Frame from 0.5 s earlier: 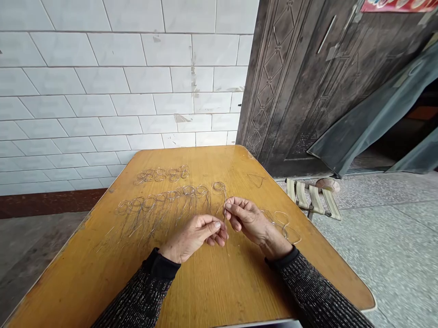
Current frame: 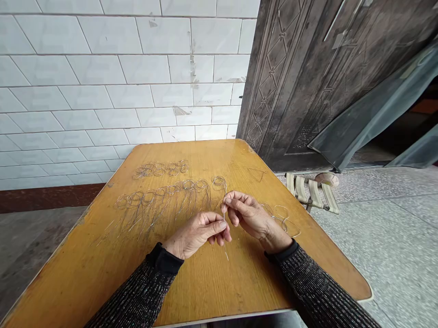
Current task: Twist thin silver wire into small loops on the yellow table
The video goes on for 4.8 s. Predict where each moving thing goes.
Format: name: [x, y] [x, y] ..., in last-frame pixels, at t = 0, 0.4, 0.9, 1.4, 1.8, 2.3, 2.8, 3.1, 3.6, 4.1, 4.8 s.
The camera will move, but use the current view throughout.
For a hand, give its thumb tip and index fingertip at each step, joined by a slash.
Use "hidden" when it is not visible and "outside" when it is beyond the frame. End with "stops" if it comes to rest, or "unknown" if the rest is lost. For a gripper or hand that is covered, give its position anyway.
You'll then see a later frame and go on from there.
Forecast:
thin silver wire strand: [224, 219] [227, 215] [229, 216] [229, 215] [232, 209] [220, 203] [242, 187] [251, 183] [288, 214] hidden hidden
looped thin silver wire: [281, 212] [281, 212] [281, 212] [281, 212] [281, 212] [281, 212] hidden hidden hidden [285, 220] [242, 200]
left hand: [227, 223]/[228, 235] [234, 229]/[228, 238] [234, 231]/[229, 237] [234, 231]/[227, 235] [230, 226]/[227, 234] [213, 212]/[212, 219] [214, 209]/[214, 211] [214, 205]/[212, 217] [212, 209]/[215, 211] [216, 216]/[218, 220] [217, 211]/[219, 220]
right hand: [228, 199]/[228, 207] [227, 196]/[229, 203] [230, 195]/[233, 200] [231, 194]/[234, 199] [234, 188]/[236, 194] [223, 195]/[226, 199] [245, 181]/[244, 186] [249, 178]/[247, 184] [289, 211]/[286, 213] [290, 217]/[287, 219] [246, 195]/[244, 200]

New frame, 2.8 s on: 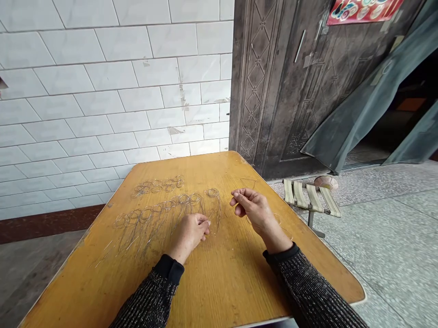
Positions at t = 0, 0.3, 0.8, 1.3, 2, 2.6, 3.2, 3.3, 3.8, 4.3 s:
thin silver wire strand: [231, 198] [239, 193] [279, 221] hidden hidden hidden hidden hidden hidden hidden
looped thin silver wire: hidden hidden hidden [280, 228] [232, 211] [210, 224] [210, 221] [211, 220] [199, 217] [208, 219]
left hand: [209, 222]/[210, 224] [209, 218]/[208, 230] [207, 221]/[210, 224] [210, 228]/[213, 232] [210, 223]/[213, 232] [207, 221]/[204, 217] [206, 220]/[202, 214] [205, 220]/[201, 214] [192, 211]/[185, 208] [204, 221]/[200, 215]
right hand: [233, 192]/[234, 197] [236, 189]/[236, 194] [279, 218]/[277, 220] [284, 224]/[281, 226] [236, 205]/[235, 210] [213, 217]/[215, 218] [213, 217]/[218, 211] [214, 216]/[217, 208] [209, 230]/[214, 226] [216, 213]/[216, 220]

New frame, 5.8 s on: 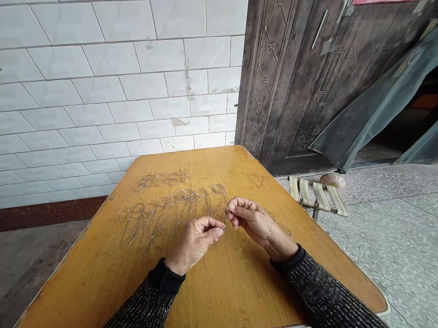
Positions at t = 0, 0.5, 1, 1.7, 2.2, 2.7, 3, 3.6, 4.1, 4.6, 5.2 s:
looped thin silver wire: [225, 219] [228, 216] [231, 214] [235, 215] [225, 215] [224, 216] [224, 219] [226, 217] [226, 217] [230, 216] [234, 212]
left hand: [224, 229]/[223, 231] [222, 230]/[224, 230] [223, 233]/[226, 232] [226, 237]/[226, 237] [219, 226]/[219, 224] [225, 232]/[223, 230] [224, 227]/[220, 228] [225, 229]/[224, 229] [224, 231]/[224, 232] [227, 236]/[225, 237] [225, 239]/[223, 244]
right hand: [230, 206]/[232, 214] [234, 202]/[236, 210] [237, 199]/[240, 208] [240, 197]/[243, 203] [228, 204]/[228, 205] [226, 204]/[225, 212] [224, 207]/[225, 214] [229, 202]/[231, 209] [230, 201]/[233, 208] [232, 199]/[235, 206] [234, 198]/[235, 205]

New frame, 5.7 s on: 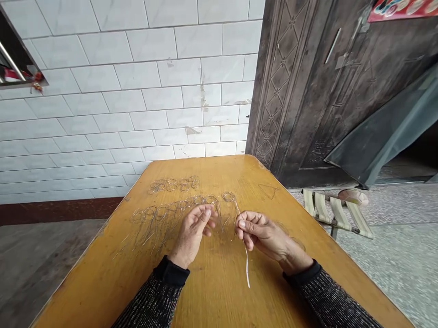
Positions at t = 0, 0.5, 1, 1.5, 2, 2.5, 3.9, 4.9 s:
looped thin silver wire: [242, 235] [229, 242] [229, 249] [227, 247] [232, 240] [232, 238] [237, 236] [233, 228]
left hand: [211, 210]/[214, 210] [213, 215]/[215, 214] [209, 215]/[209, 219] [211, 217]/[210, 222] [216, 222]/[217, 220] [216, 222]/[216, 226] [220, 222]/[220, 217] [218, 216]/[220, 217]
right hand: [239, 223]/[240, 230] [225, 238]/[223, 241] [221, 240]/[217, 240] [221, 234]/[221, 245] [223, 229]/[232, 244] [223, 231]/[233, 247] [229, 222]/[236, 235] [231, 219]/[234, 226]

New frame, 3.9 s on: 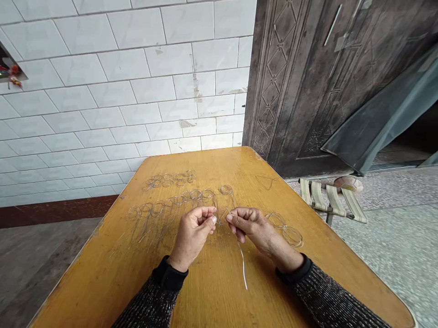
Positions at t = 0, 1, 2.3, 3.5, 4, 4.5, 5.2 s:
looped thin silver wire: [234, 230] [230, 222] [227, 226] [226, 225] [227, 228] [228, 227] [229, 223]
left hand: [216, 216]/[217, 211] [213, 211]/[216, 211] [223, 217]/[224, 226] [226, 219]/[227, 228] [215, 216]/[214, 211] [217, 215]/[216, 214] [219, 215]/[220, 214]
right hand: [226, 216]/[233, 229] [227, 213]/[231, 220] [227, 213]/[227, 224] [225, 213]/[225, 214] [225, 216]/[227, 219] [226, 215]/[228, 219] [227, 211]/[231, 219]

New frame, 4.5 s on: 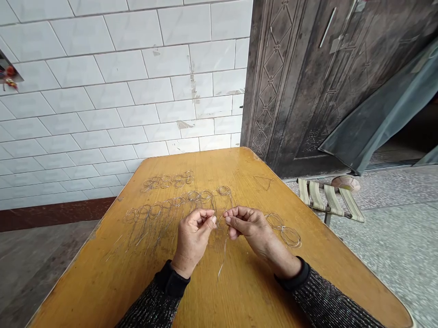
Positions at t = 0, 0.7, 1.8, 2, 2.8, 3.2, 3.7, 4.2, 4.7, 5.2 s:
looped thin silver wire: [226, 229] [228, 225] [214, 233] [222, 224] [231, 212] [295, 214] [290, 232] [288, 238] stops
left hand: [215, 217]/[214, 215] [217, 216]/[219, 216] [190, 203]/[190, 213] [184, 201]/[187, 198] [198, 206]/[203, 208] [201, 208]/[206, 208] [227, 232]/[233, 231] [224, 258]/[232, 262] [216, 269]/[225, 271] [216, 272]/[223, 276]
right hand: [224, 217]/[226, 221] [225, 213]/[229, 221] [217, 245]/[218, 249] [222, 226]/[224, 232] [231, 210]/[228, 206] [295, 211]/[287, 207] [292, 235]/[294, 229] [296, 233]/[294, 233] [296, 232]/[291, 225] [291, 234]/[290, 233]

